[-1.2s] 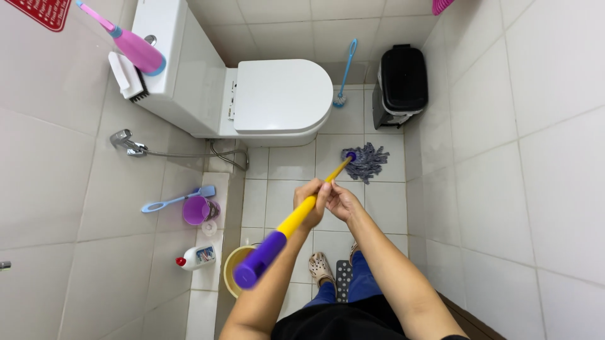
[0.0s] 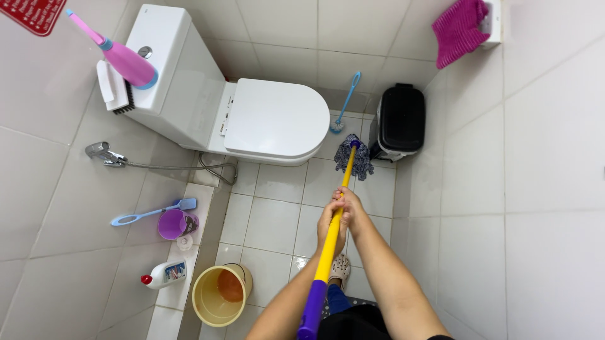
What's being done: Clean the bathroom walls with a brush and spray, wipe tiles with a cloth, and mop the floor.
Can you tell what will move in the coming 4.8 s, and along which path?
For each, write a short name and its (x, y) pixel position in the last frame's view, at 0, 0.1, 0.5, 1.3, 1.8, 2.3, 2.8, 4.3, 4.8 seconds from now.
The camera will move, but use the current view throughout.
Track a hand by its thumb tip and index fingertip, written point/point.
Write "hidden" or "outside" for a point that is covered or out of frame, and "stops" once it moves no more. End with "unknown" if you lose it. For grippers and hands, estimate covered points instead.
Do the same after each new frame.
mop with yellow and purple handle: (342, 191) (338, 199) (315, 263) (333, 272) (330, 270) outside (313, 326) (318, 229) (279, 309)
left hand: (347, 211)/(344, 205) (334, 218)/(333, 214) (306, 295)/(309, 277) outside (332, 308)/(334, 315) outside outside (313, 246)/(318, 244) outside
right hand: (337, 185)/(339, 192) (334, 189)/(335, 196) (324, 237)/(311, 239) (339, 232)/(327, 241) (331, 258)/(335, 241) (317, 308)/(314, 296) (300, 302)/(314, 285) (313, 242)/(318, 224) (294, 293)/(288, 290)

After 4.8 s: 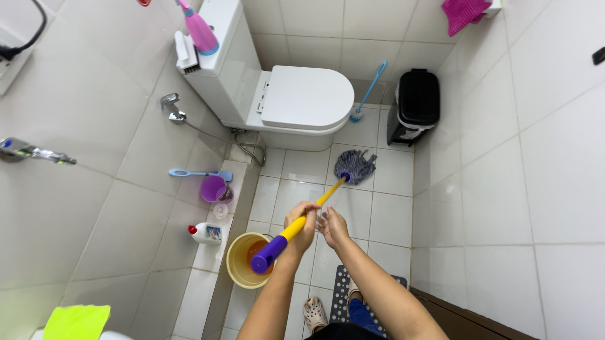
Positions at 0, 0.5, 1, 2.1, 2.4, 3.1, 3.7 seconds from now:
mop with yellow and purple handle: (322, 199) (325, 210) (342, 162) (315, 219) (310, 231) (345, 178) (341, 169)
left hand: (312, 208)/(318, 207) (322, 234)/(326, 233) (347, 169)/(350, 166) (305, 231)/(311, 229) (298, 247)/(304, 238) (347, 193)/(353, 186) (344, 179)/(347, 175)
right hand: (330, 206)/(324, 207) (321, 210)/(321, 216) (351, 169)/(343, 171) (320, 210)/(305, 214) (313, 224)/(306, 228) (354, 185)/(347, 186) (353, 176)/(343, 176)

